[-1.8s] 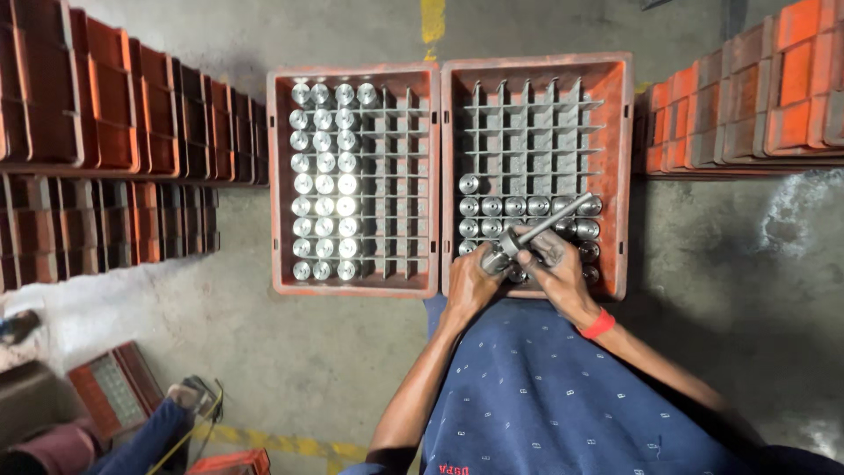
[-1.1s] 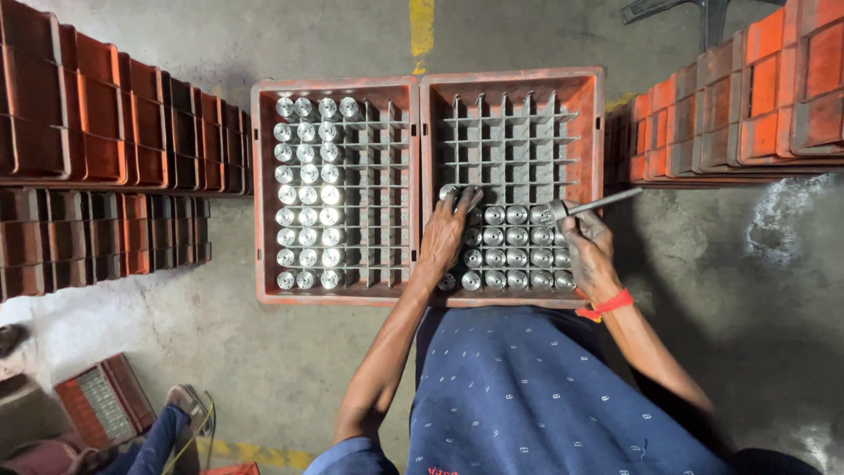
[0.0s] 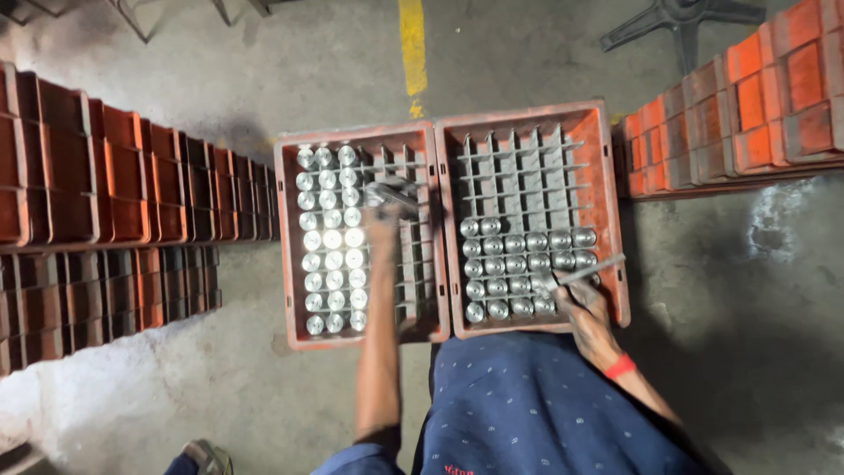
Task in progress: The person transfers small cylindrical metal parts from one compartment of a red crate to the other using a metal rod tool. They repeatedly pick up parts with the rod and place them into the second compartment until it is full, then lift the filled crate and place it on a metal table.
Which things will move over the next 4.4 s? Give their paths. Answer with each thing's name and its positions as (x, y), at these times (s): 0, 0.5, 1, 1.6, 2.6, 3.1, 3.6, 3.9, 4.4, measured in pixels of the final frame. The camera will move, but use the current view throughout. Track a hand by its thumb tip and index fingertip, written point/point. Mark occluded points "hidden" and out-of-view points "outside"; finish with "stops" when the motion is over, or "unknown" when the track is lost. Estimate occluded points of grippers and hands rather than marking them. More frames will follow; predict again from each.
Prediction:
metal rod tool with splined head: (579, 273) (554, 270) (626, 234) (590, 257) (557, 278) (637, 235) (606, 257) (563, 255) (530, 260)
cylindrical metal part: (385, 194) (516, 293) (511, 229) stops
cylindrical metal part: (355, 259) (355, 259) (355, 259) (354, 285) (525, 307) (536, 228) stops
cylindrical metal part: (357, 278) (357, 278) (357, 278) (357, 278) (357, 278) (357, 278) (357, 278) (358, 300) (459, 285)
left hand: (402, 193)/(376, 189) (526, 312)/(518, 286) (485, 260)/(500, 218) (372, 288)/(348, 273) (529, 321)/(523, 302) (505, 252)/(521, 211) (403, 301)/(381, 276) (368, 304)/(345, 292) (475, 286)/(458, 274)
right hand: (555, 293)/(556, 274) (534, 296)/(530, 268) (595, 251)/(594, 234) (567, 278)/(564, 259) (540, 307)/(533, 282) (608, 249)/(603, 235) (581, 279)/(580, 257) (543, 281)/(539, 260) (513, 287)/(509, 267)

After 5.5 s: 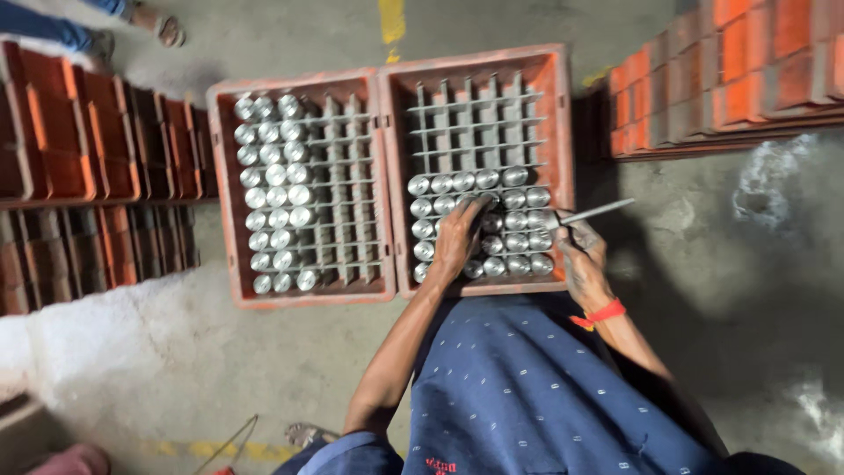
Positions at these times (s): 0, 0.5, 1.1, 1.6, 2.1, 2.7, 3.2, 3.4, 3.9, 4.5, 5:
metal rod tool with splined head: (584, 215) (529, 216) (486, 217) (533, 233) (601, 202) (603, 228) (553, 225) (506, 231) (520, 240) (515, 234) (579, 212)
cylindrical metal part: (307, 280) (295, 281) (412, 251) (489, 263) (507, 224) (540, 172) stops
cylindrical metal part: (301, 216) (301, 216) (301, 216) (301, 216) (301, 216) (301, 216) (301, 216) (302, 212) (291, 226) (476, 264) (421, 166)
left hand: (478, 224)/(489, 197) (331, 270)/(306, 268) (430, 254)/(413, 233) (496, 279)/(492, 259) (521, 235)/(503, 208) (400, 235)/(391, 219) (290, 239)/(264, 227) (315, 225)/(293, 206) (328, 225)/(306, 214) (488, 278)/(486, 260) (411, 186)/(419, 151)
right hand: (556, 230)/(555, 214) (506, 240)/(505, 220) (464, 247)/(464, 225) (511, 260)/(508, 236) (571, 218)/(571, 200) (591, 237)/(585, 228) (532, 207)/(520, 204) (474, 214)/(464, 237) (494, 235)/(484, 234) (479, 227)/(477, 221) (547, 200)/(548, 190)

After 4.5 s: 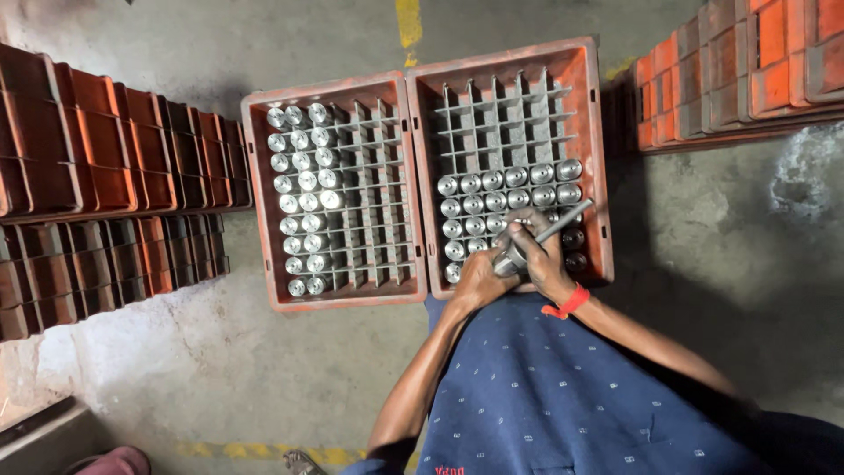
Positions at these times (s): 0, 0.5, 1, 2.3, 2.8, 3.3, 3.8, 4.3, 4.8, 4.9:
metal rod tool with splined head: (546, 232) (611, 207) (604, 234) (546, 227) (629, 198) (608, 222) (567, 220) (538, 227) (542, 230) (551, 219)
cylindrical metal part: (508, 264) (448, 167) stops
cylindrical metal part: (315, 285) (315, 285) (319, 281) (514, 266) (446, 130) (444, 139) stops
cylindrical metal part: (313, 243) (313, 243) (313, 243) (313, 243) (313, 243) (313, 243) (317, 239) (386, 232) (511, 259) (516, 260)
left hand: (518, 278)/(515, 259) (437, 188)/(444, 153) (340, 271)/(327, 257) (528, 285)/(524, 269) (423, 151)/(439, 105) (441, 194)/(430, 159) (337, 240)/(305, 221) (419, 227)/(412, 230) (521, 274)/(505, 253) (536, 276)/(520, 251)
right hand: (508, 226)/(506, 220) (576, 196)/(578, 186) (595, 206)/(576, 217) (511, 231)/(506, 223) (598, 185)/(597, 177) (576, 216)/(575, 206) (536, 218)/(534, 210) (507, 230)/(503, 221) (509, 227)/(504, 220) (523, 223)/(518, 213)

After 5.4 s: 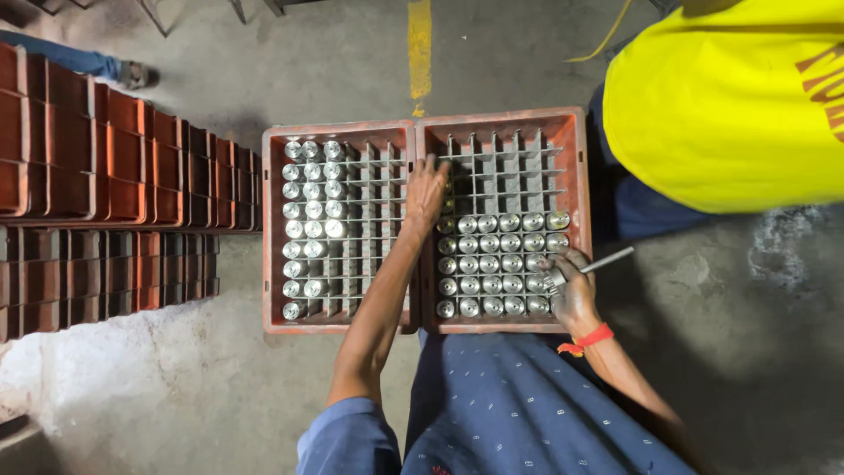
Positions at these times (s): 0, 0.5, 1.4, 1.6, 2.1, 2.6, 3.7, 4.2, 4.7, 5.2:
metal rod tool with splined head: (585, 269) (573, 282) (522, 258) (529, 271) (604, 239) (589, 270) (531, 260) (569, 261) (588, 272) (555, 274)
cylindrical metal part: (313, 288) (315, 286) (480, 293) (492, 299) (477, 226) (440, 143) stops
cylindrical metal part: (291, 289) (291, 289) (291, 289) (291, 289) (291, 289) (291, 289) (475, 290) (503, 296) (466, 205) (466, 205)
left hand: (433, 170)/(445, 142) (325, 291)/(306, 271) (488, 302)/(478, 281) (502, 310)/(492, 276) (489, 239)/(469, 214) (435, 228)/(436, 201) (489, 296)/(471, 272) (527, 317)/(513, 283) (444, 237)/(448, 210) (293, 295)/(278, 292)
right hand: (558, 256)/(558, 248) (545, 272)/(544, 263) (491, 255)/(490, 247) (497, 264)/(494, 260) (574, 223)/(575, 212) (562, 257)/(563, 247) (500, 258)/(500, 250) (537, 255)/(536, 245) (559, 261)/(558, 251) (527, 268)/(525, 261)

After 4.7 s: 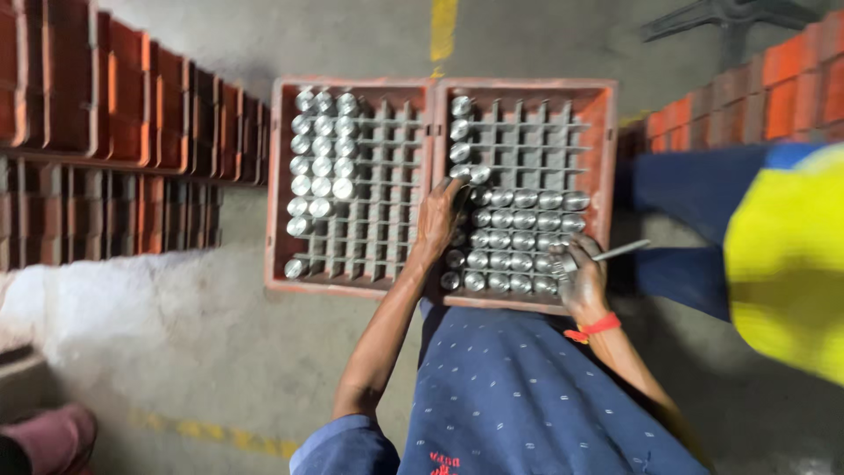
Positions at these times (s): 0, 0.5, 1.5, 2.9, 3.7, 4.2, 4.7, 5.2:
metal rod tool with splined head: (599, 257) (565, 256) (554, 256) (562, 256) (541, 240) (612, 244) (615, 265) (571, 254)
cylindrical metal part: (295, 268) (293, 266) (512, 281) (505, 176) stops
cylindrical metal part: (298, 227) (298, 227) (298, 227) (299, 225) (495, 273) (516, 242) (528, 177) (528, 177)
left hand: (454, 208)/(462, 180) (296, 253)/(281, 249) (516, 295)/(510, 272) (307, 228)/(287, 205) (497, 280)/(491, 262) (520, 258)/(506, 231) (464, 220)/(475, 188) (333, 214)/(310, 196)
right hand: (570, 244)/(571, 233) (536, 247)/(535, 240) (522, 245)/(524, 238) (535, 244)/(535, 237) (511, 235)/(512, 227) (583, 227)/(582, 217) (587, 249)/(588, 239) (543, 244)/(542, 236)

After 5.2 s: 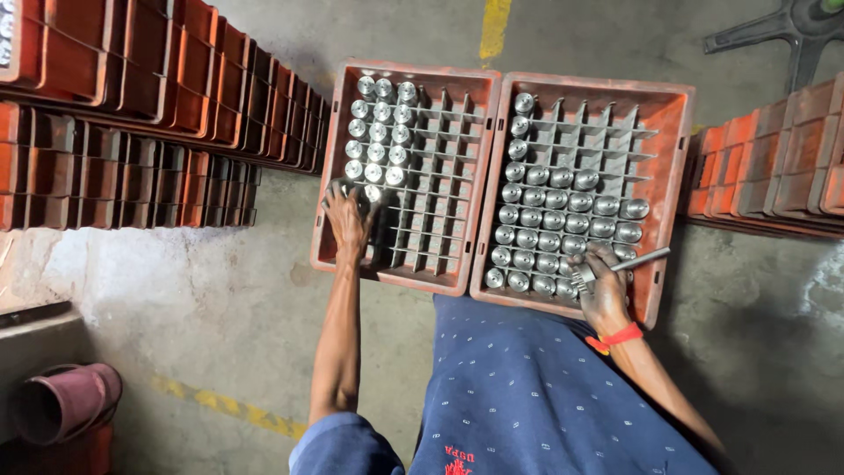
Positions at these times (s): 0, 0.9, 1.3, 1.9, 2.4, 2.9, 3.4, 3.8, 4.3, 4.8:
metal rod tool with splined head: (618, 267) (607, 272) (699, 278) (669, 292) (607, 274) (593, 251) (662, 263) (691, 281) (649, 282) (601, 270)
cylindrical metal part: (371, 194) (564, 291) (588, 225) (611, 184) stops
cylindrical metal part: (348, 191) (348, 191) (348, 191) (348, 191) (345, 192) (521, 272) (575, 272) (629, 191) (638, 187) (638, 187)
cylindrical metal part: (394, 175) (394, 175) (394, 175) (394, 175) (394, 175) (394, 175) (394, 175) (394, 175) (395, 174) (429, 208)
left hand: (377, 203)/(357, 183) (569, 312)/(563, 292) (583, 241)/(574, 204) (441, 217)/(433, 190) (354, 205)/(332, 181) (528, 280)/(519, 256) (587, 291)/(572, 263) (600, 212)/(629, 181) (406, 176)/(383, 153) (456, 210)/(449, 216)
right hand: (588, 253)/(588, 245) (570, 260)/(569, 251) (665, 259)/(668, 250) (640, 273)/(642, 262) (577, 261)/(577, 252) (560, 241)/(560, 231) (632, 245)/(633, 236) (664, 260)/(664, 251) (620, 263)/(621, 254) (569, 261)/(568, 249)

